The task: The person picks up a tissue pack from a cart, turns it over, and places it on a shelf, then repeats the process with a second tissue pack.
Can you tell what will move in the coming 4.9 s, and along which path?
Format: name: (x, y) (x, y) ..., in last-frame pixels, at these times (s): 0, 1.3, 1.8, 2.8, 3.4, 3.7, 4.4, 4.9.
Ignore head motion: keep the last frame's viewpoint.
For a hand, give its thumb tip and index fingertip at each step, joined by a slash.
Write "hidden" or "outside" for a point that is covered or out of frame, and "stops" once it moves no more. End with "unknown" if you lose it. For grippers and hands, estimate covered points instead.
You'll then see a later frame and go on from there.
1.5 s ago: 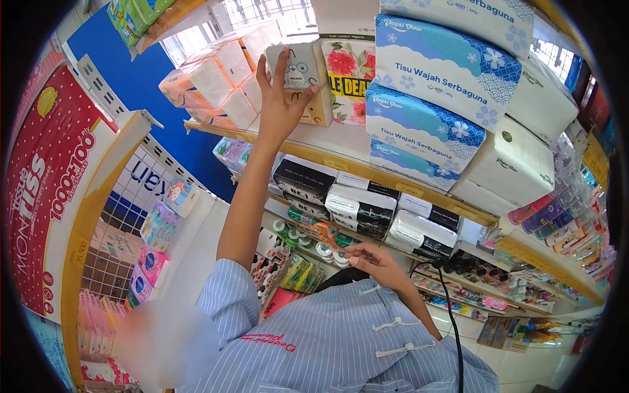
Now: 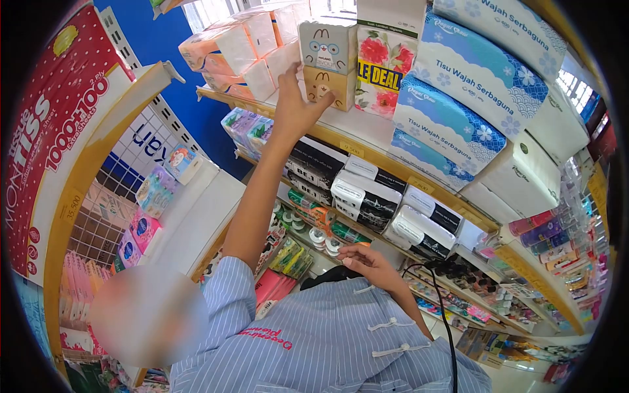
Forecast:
grey fluffy duster: hidden hidden outside outside (183, 383) (197, 366) outside (239, 388)
left hand: (334, 96)/(300, 65) (314, 199)/(313, 202) (259, 294)/(257, 278) outside outside outside outside outside
right hand: (346, 262)/(341, 252) (349, 253)/(342, 255) (314, 243)/(329, 260) outside (252, 376)/(242, 368) (261, 370)/(254, 359) (273, 385)/(267, 375) (289, 373)/(288, 364)

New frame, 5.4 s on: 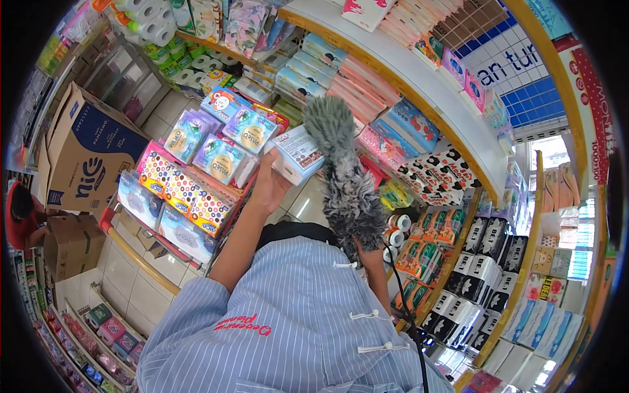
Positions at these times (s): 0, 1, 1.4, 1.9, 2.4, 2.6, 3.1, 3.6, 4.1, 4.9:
grey fluffy duster: (346, 179) (365, 179) (344, 197) (318, 196) (313, 199) (366, 179) (314, 203) (336, 192) (328, 182) (337, 183)
blue Favour cartoon tissue pack: (298, 154) (299, 145) (312, 143) (305, 146) (291, 156) (288, 167) (287, 152) (286, 181) (281, 161) (278, 162)
left hand: (274, 147)/(292, 141) (273, 150)/(287, 144) (305, 161)/(280, 137) (274, 149)/(294, 147) (257, 149)/(286, 147) (254, 151)/(289, 151) (262, 158)/(281, 153) (273, 162)/(283, 155) (281, 170)/(277, 146) (259, 151)/(272, 146)
right hand: (353, 238)/(357, 230) (360, 222)/(367, 220) (347, 237)/(351, 232) (346, 252)/(352, 238) (353, 247)/(357, 234) (364, 227)/(373, 223) (348, 249)/(354, 234) (353, 244)/(360, 231) (351, 241)/(358, 230) (353, 244)/(363, 232)

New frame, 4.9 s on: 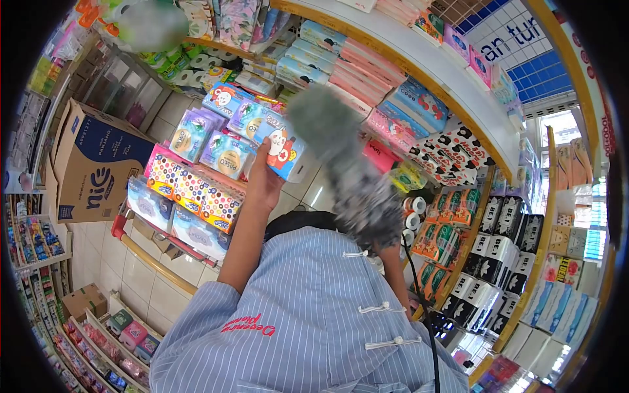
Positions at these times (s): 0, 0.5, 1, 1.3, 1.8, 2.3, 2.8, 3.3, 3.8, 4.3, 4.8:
grey fluffy duster: (349, 169) (358, 169) (300, 129) (196, 123) (199, 151) stops
blue Favour cartoon tissue pack: (286, 152) (284, 156) (220, 183) (192, 211) (243, 181) (427, 145) (495, 167) (514, 171) (538, 152) (548, 138) (539, 172)
left hand: (265, 142)/(278, 136) (262, 146)/(279, 146) (196, 184)/(214, 173) (171, 217)/(182, 201) (228, 182)/(222, 176) (399, 132)/(396, 129) (478, 159)/(475, 148) (506, 153)/(501, 149) (505, 157)/(499, 155) (477, 155)/(474, 152) (529, 177)/(525, 158)
right hand: (369, 231)/(379, 218) (369, 225)/(376, 212) (316, 175)/(326, 162) (222, 160)/(232, 125) (296, 181)/(295, 147) (442, 155)/(448, 137) (510, 179)/(512, 169) (523, 188)/(523, 178) (541, 172)/(539, 170) (555, 144)/(564, 150) (555, 157)/(556, 144)

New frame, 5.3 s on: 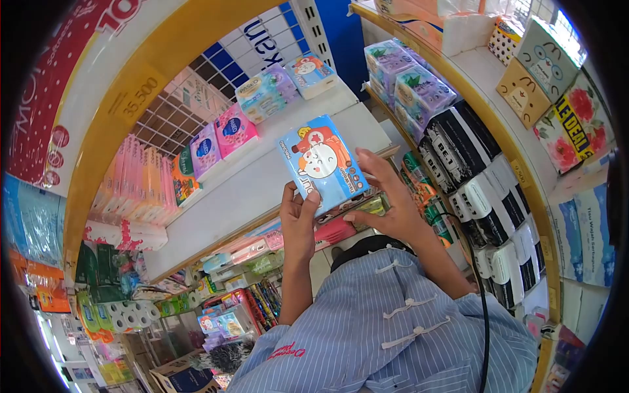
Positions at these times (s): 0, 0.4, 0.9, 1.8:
blue Favour cartoon tissue pack: (323, 164) (320, 160) (318, 72) (302, 66)
left hand: (312, 191)/(309, 179) (303, 194)/(309, 179) (305, 235)/(312, 222) (290, 256)/(295, 246)
right hand: (352, 220)/(362, 156) (353, 195)/(350, 162) (343, 86)/(338, 66) (318, 74)/(316, 56)

